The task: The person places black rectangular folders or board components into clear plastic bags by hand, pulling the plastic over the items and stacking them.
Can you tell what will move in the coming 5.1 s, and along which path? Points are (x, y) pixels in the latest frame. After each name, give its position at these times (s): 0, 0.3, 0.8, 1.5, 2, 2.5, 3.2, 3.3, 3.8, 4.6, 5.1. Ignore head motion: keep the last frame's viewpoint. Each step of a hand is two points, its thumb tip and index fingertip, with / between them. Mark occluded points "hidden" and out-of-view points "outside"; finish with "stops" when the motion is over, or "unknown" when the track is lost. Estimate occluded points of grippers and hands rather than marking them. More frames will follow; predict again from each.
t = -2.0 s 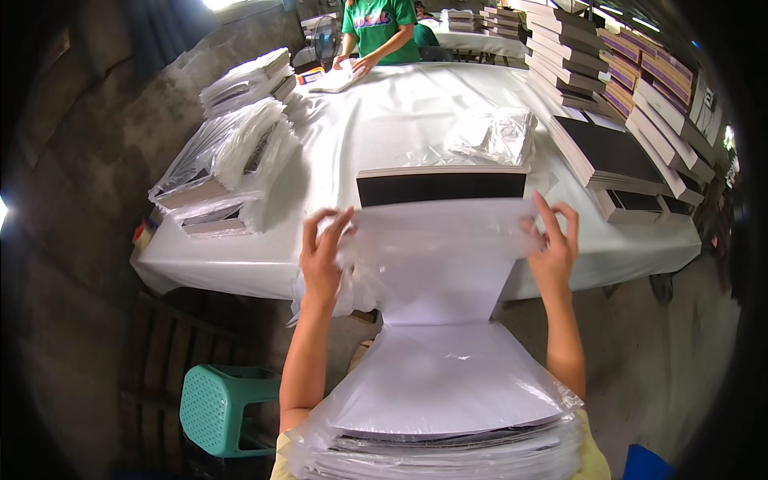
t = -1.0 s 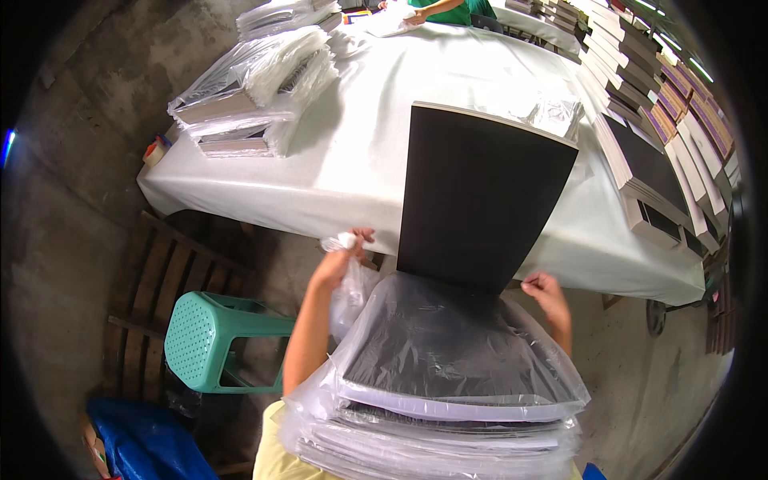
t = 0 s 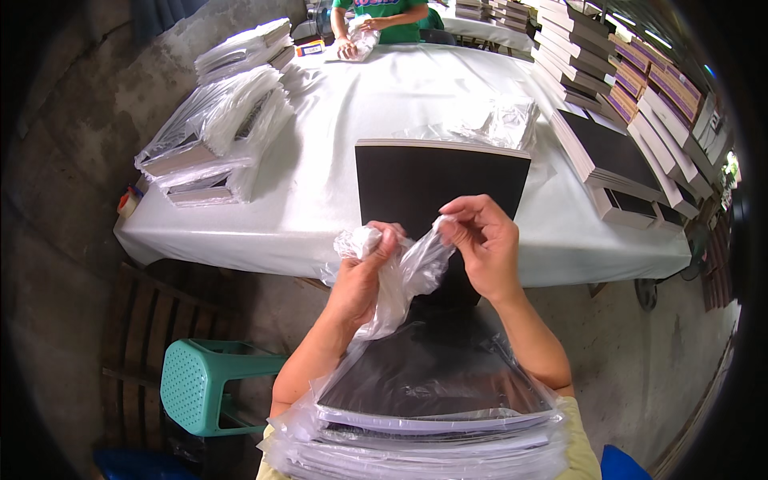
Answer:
bunch of clear plastic bags: (378, 278) (361, 286) (370, 280) (386, 296) (305, 305) (330, 288) (360, 268) (357, 262) (282, 305) (339, 298) (331, 295)
black and white board: (439, 214) (439, 214) (439, 214) (439, 214) (439, 214) (439, 214) (439, 214) (440, 217) (444, 271) (425, 357) (439, 373)
clear plastic bag: (426, 254) (419, 266) (431, 254) (430, 274) (401, 286) (419, 310) (454, 187) (451, 179) (436, 291) (425, 360) (439, 375)
left hand: (394, 235)/(401, 235) (362, 237)/(359, 235) (417, 251)/(412, 246) (410, 254)/(415, 233) (255, 252)/(287, 226) (344, 291)/(342, 239) (339, 185)/(342, 143) (342, 181)/(352, 137) (310, 301)/(316, 275) (364, 309)/(365, 297) (321, 249)/(341, 215)
right hand: (441, 222)/(448, 205) (445, 226)/(452, 203) (443, 235)/(449, 200) (455, 218)/(445, 247) (529, 276)/(494, 289) (548, 270)/(507, 254) (529, 183)/(538, 150) (522, 181)/(529, 150) (562, 267)/(575, 251) (483, 313)/(481, 302) (485, 285)/(485, 268)

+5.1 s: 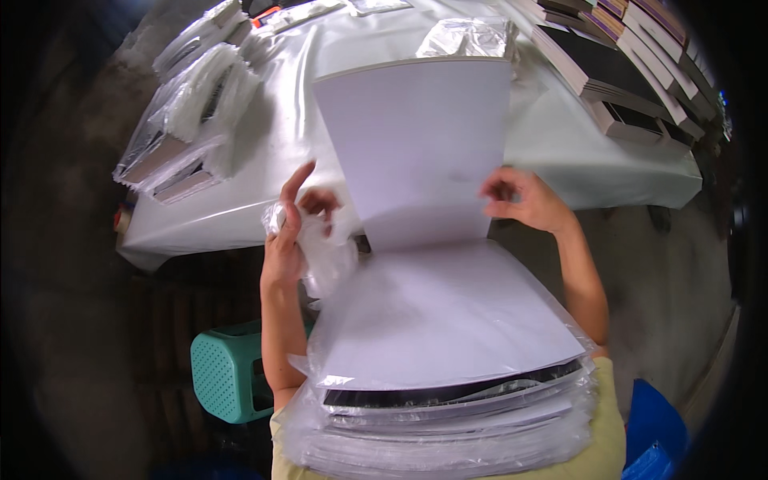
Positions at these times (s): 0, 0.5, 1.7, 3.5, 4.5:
bunch of clear plastic bags: (314, 254) (369, 238) (353, 250) (341, 224) (340, 249)
black and white board: (420, 156) (420, 156) (420, 156) (449, 146) (429, 329)
clear plastic bag: hidden (421, 192) (457, 218) (428, 123) (428, 329)
left hand: (289, 208)/(311, 167) (375, 196)/(378, 197) (387, 334)/(419, 223) (300, 151)/(299, 97) (360, 253)/(361, 246)
right hand: (487, 215)/(484, 196) (433, 164)/(453, 166) (513, 98)/(516, 127) (501, 120)/(492, 66) (486, 237)/(484, 232)

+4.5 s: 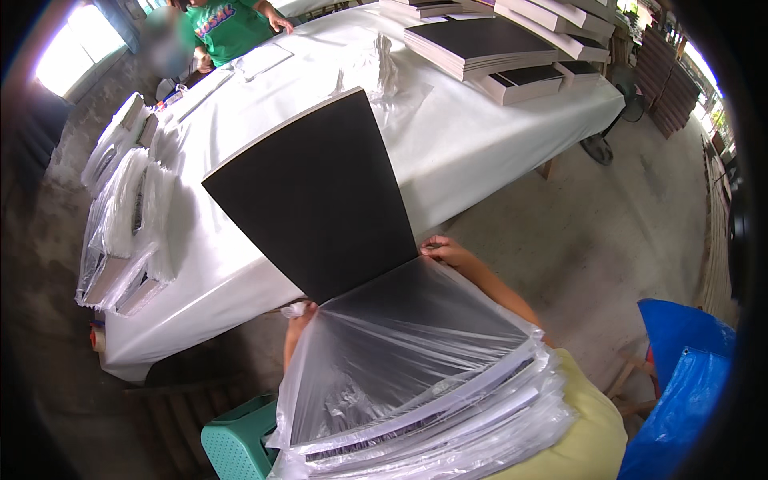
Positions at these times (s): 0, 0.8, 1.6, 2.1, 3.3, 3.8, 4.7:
bunch of clear plastic bags: (294, 311) (280, 283) (282, 277) (272, 307) (277, 311) (273, 329) (240, 316)
black and white board: (402, 354) (368, 370) stops
clear plastic bag: (402, 354) (375, 368) stops
clear plastic bag: hidden hidden (294, 241) (293, 252) (346, 286) (390, 269) (336, 256)
left hand: (313, 308)/(312, 301) (298, 271)/(286, 246) (277, 254)/(287, 240) (219, 275)/(235, 291) (322, 361)/(331, 283) (277, 379)/(285, 330) (257, 311)/(237, 267)
right hand: (422, 251)/(420, 246) (287, 247)/(294, 241) (306, 224)/(277, 182) (322, 205)/(295, 177) (350, 143)/(350, 159) (509, 186)/(437, 179) (430, 213)/(387, 162)

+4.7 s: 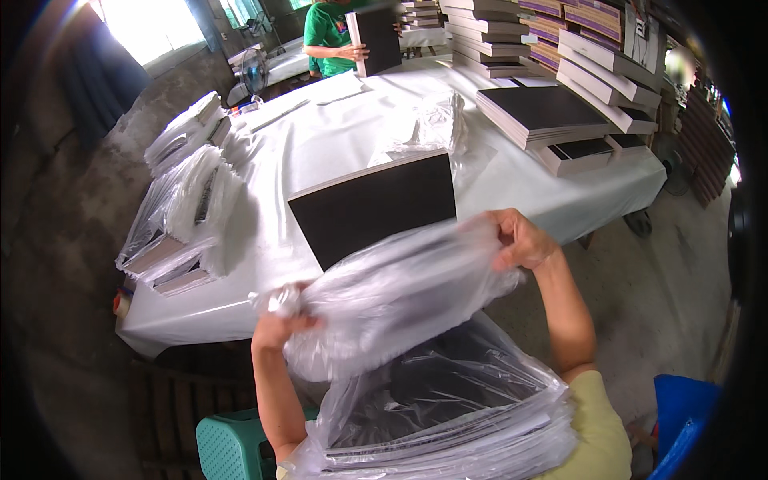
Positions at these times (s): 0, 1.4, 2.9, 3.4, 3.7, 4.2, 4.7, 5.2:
bunch of clear plastic bags: (294, 322) hidden (355, 307) (295, 318) (339, 298) (351, 306) (350, 315) (346, 306)
black and white board: (382, 216) (428, 360) (419, 385) stops
clear plastic bag: (402, 288) (429, 362) (419, 387) stops
clear plastic bag: hidden hidden (378, 263) (375, 285) (391, 272) (398, 269) (396, 281) (392, 294)
left hand: (312, 321)/(302, 278) (353, 348)/(354, 346) (359, 276)/(351, 282) (311, 280)/(278, 254) (399, 270)/(387, 261) (377, 273)/(373, 272) (397, 283)/(377, 267) (369, 264)/(369, 265)
right hand: (490, 265)/(461, 217) (468, 306)/(468, 300) (371, 257)/(384, 248) (411, 228)/(414, 225) (396, 250)/(396, 234) (389, 272)/(391, 201) (399, 257)/(393, 232) (391, 252)/(391, 255)

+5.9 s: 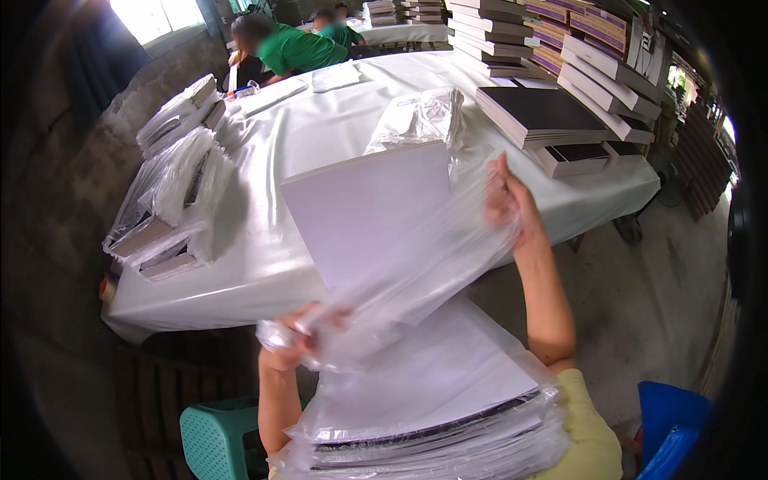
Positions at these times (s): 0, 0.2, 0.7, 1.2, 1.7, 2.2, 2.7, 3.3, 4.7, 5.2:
bunch of clear plastic bags: (294, 338) (290, 326) (316, 342) (306, 321) (290, 297) (308, 348) (316, 327) (321, 319) (337, 306) (335, 303)
black and white board: (374, 228) (374, 228) (374, 228) (374, 228) (374, 254) (432, 372) (421, 387) (418, 379) (414, 385) (414, 385)
clear plastic bag: (414, 276) (350, 301) (453, 277) (383, 261) (370, 243) (430, 363) (420, 387) (419, 379) (414, 385) (414, 385)
clear plastic bag: hidden hidden hidden hidden hidden hidden hidden hidden (390, 265) (386, 282)
left hand: (308, 359)/(314, 331) (209, 291)/(237, 266) (336, 378)/(356, 355) (305, 308)/(306, 262) (285, 251)/(277, 222) (345, 370)/(356, 338) (332, 314)/(338, 314) (337, 314)/(337, 313) (363, 268)/(365, 275) (379, 275)/(365, 259)
right hand: (504, 155)/(499, 182) (510, 269)/(436, 278) (513, 195)/(453, 199) (473, 231)/(455, 191) (478, 193)/(471, 168) (509, 318)/(478, 284) (450, 289)/(448, 288) (457, 296)/(455, 292) (386, 254)/(391, 209) (387, 258)/(387, 215)

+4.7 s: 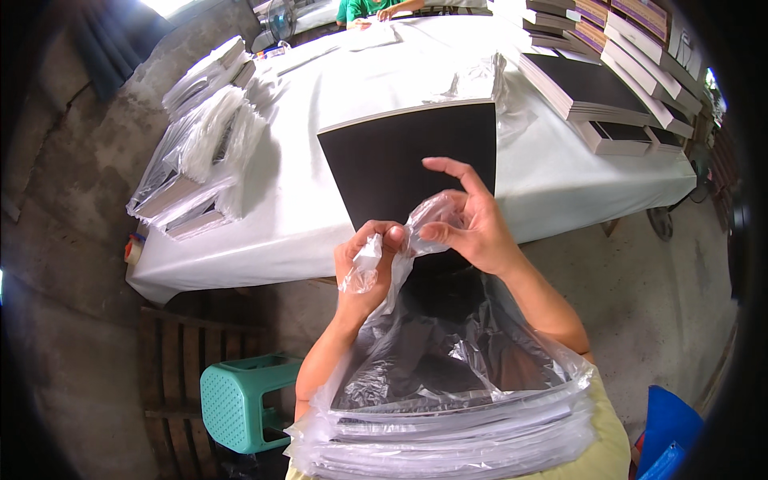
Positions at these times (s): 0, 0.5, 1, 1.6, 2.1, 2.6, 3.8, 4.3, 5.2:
bunch of clear plastic bags: (370, 266) (368, 263) (372, 270) (368, 288) (324, 298) (320, 306) (336, 265) (330, 287) (354, 294)
black and white board: (414, 180) (414, 180) (414, 180) (414, 180) (414, 180) (414, 180) (420, 214) (444, 308) (446, 347)
clear plastic bag: (430, 226) (424, 243) (428, 248) (438, 245) (356, 247) (433, 286) (414, 217) (446, 300) (448, 349)
left hand: (400, 227)/(402, 235) (417, 236)/(402, 217) (423, 245)/(411, 226) (403, 309)/(418, 261) (211, 249)/(255, 199) (335, 326)/(359, 284) (308, 223)/(299, 200) (370, 311)/(382, 292) (383, 294)/(378, 292)
right hand: (427, 212)/(433, 165) (426, 217)/(428, 171) (427, 211)/(427, 203) (480, 172)/(466, 137) (476, 262)/(422, 245) (553, 213)/(492, 181) (505, 185)/(523, 152) (570, 272)/(565, 242) (519, 325)/(500, 310)

